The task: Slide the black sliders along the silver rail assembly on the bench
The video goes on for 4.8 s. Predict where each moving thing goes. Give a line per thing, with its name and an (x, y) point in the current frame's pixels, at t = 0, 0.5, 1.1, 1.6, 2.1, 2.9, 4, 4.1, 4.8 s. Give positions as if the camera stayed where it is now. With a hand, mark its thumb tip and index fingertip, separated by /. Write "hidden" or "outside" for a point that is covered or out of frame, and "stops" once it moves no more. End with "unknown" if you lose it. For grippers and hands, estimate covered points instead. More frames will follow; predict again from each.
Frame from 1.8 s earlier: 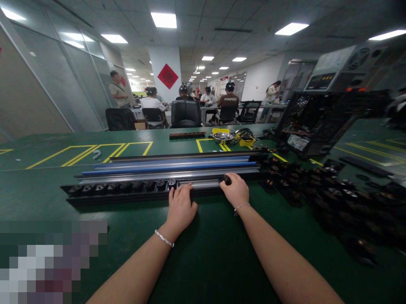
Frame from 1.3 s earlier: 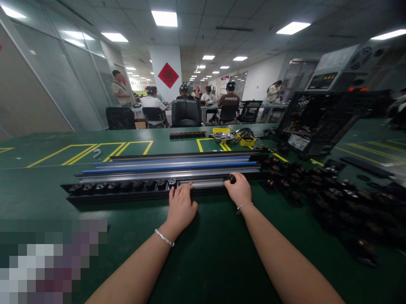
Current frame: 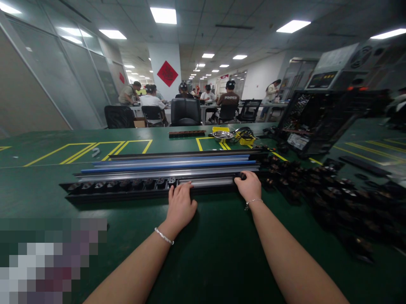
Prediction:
black slider block: (243, 177) (257, 177) hidden hidden hidden hidden hidden hidden hidden
black slider block: (172, 182) (172, 182) (173, 182) (175, 182) (177, 182) (182, 181) (187, 182) (188, 183) (195, 181)
right hand: (240, 178)/(238, 174) (250, 178)/(251, 175) (258, 180)/(258, 173) (233, 176)/(233, 166) (220, 181)/(217, 175) stops

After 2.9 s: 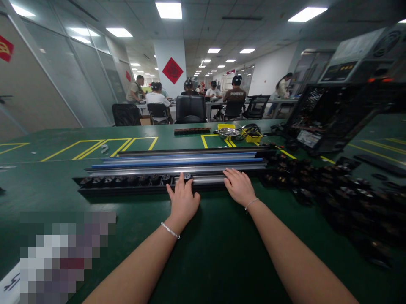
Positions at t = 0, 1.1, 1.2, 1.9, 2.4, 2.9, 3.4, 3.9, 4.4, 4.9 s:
black slider block: (187, 177) (193, 178) (194, 179) (201, 178) (202, 178) (207, 178) (211, 176) (218, 176) (222, 176) (225, 176)
left hand: (194, 193)/(192, 181) (197, 194)/(194, 181) (197, 194)/(193, 181) (198, 194)/(196, 179) (199, 195)/(198, 180) (203, 198)/(204, 181) (203, 199)/(207, 181) (202, 199)/(205, 184) stops
right hand: (225, 179)/(222, 172) (226, 178)/(222, 172) (226, 179)/(222, 172) (226, 178)/(222, 172) (226, 179)/(223, 172) (224, 177)/(221, 172) (208, 178)/(209, 173) (215, 178)/(215, 173) (220, 178)/(220, 174) (223, 177)/(223, 174)

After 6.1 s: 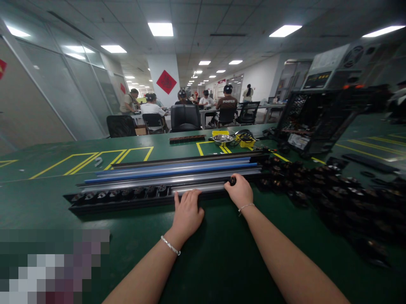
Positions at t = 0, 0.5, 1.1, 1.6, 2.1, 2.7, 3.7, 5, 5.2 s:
black slider block: (232, 181) (240, 179) (258, 179) hidden hidden hidden hidden hidden hidden
black slider block: (162, 190) (162, 190) (162, 190) (162, 190) hidden hidden (169, 188) (183, 187) (186, 187)
left hand: (198, 208)/(202, 192) (198, 208)/(202, 192) (198, 208)/(202, 192) (197, 207)/(201, 192) (181, 196)/(175, 184) (182, 196)/(177, 185) (184, 199)/(182, 188) (195, 202)/(197, 191) (196, 203)/(198, 190)
right hand: (229, 182)/(230, 178) (236, 181)/(237, 177) (252, 181)/(254, 177) (265, 189)/(265, 188) (280, 190)/(277, 185) (221, 193)/(219, 185) (222, 195)/(219, 188) stops

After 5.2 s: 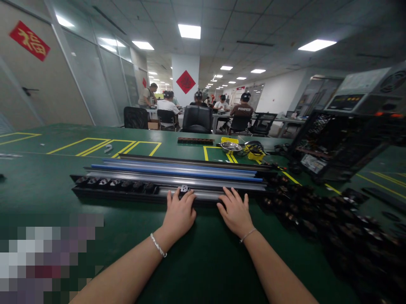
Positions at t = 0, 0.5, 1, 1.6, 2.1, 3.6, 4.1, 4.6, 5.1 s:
black slider block: (184, 190) (185, 191) (191, 191) (196, 193) (200, 192) (210, 192) (213, 193) (215, 191) (218, 191)
left hand: (191, 208)/(196, 196) (187, 203)/(187, 185) (190, 202)/(186, 190) (193, 204)/(193, 192) (193, 206)/(195, 192) unknown
right hand: (218, 203)/(218, 200) (219, 203)/(218, 199) (218, 203)/(218, 199) (206, 211)/(200, 197) (209, 209)/(202, 197) (219, 206)/(212, 198) (223, 206)/(216, 199) (214, 198)/(215, 188) (213, 199)/(211, 192)

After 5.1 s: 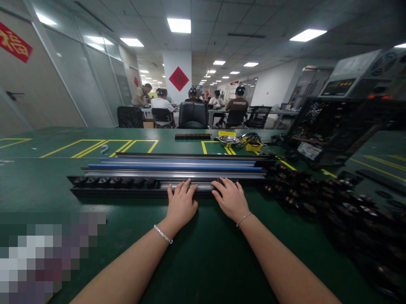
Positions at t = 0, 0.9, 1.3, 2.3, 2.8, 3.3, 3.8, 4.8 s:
black slider block: (219, 182) (230, 185) (233, 184) (269, 189) hidden hidden hidden hidden
left hand: (193, 200)/(197, 186) (193, 199)/(197, 186) (193, 200)/(197, 186) (192, 199)/(197, 187) (193, 196)/(195, 185) (163, 182)/(159, 173) (166, 183)/(165, 173) (167, 183)/(168, 177)
right hand: (215, 190)/(212, 184) (228, 185)/(224, 184) (233, 184)/(228, 177) (272, 193)/(269, 188) (235, 189)/(233, 179) (225, 197)/(221, 187) (226, 198)/(221, 188) (230, 199)/(221, 188)

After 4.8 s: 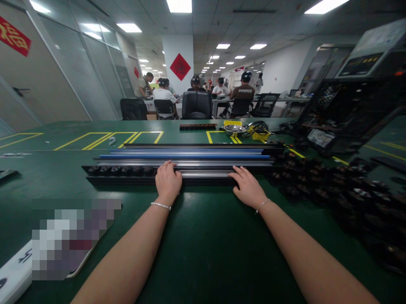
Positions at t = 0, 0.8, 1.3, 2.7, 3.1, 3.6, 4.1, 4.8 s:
black slider block: hidden hidden hidden (181, 170) (186, 171) (187, 170) (192, 170) (197, 171)
left hand: (175, 171)/(176, 165) (178, 171)/(174, 161) (179, 172)/(180, 164) (186, 171)/(177, 165) (190, 172)/(184, 165) (191, 173)/(184, 165) (196, 175)/(189, 166) (196, 175)/(193, 168)

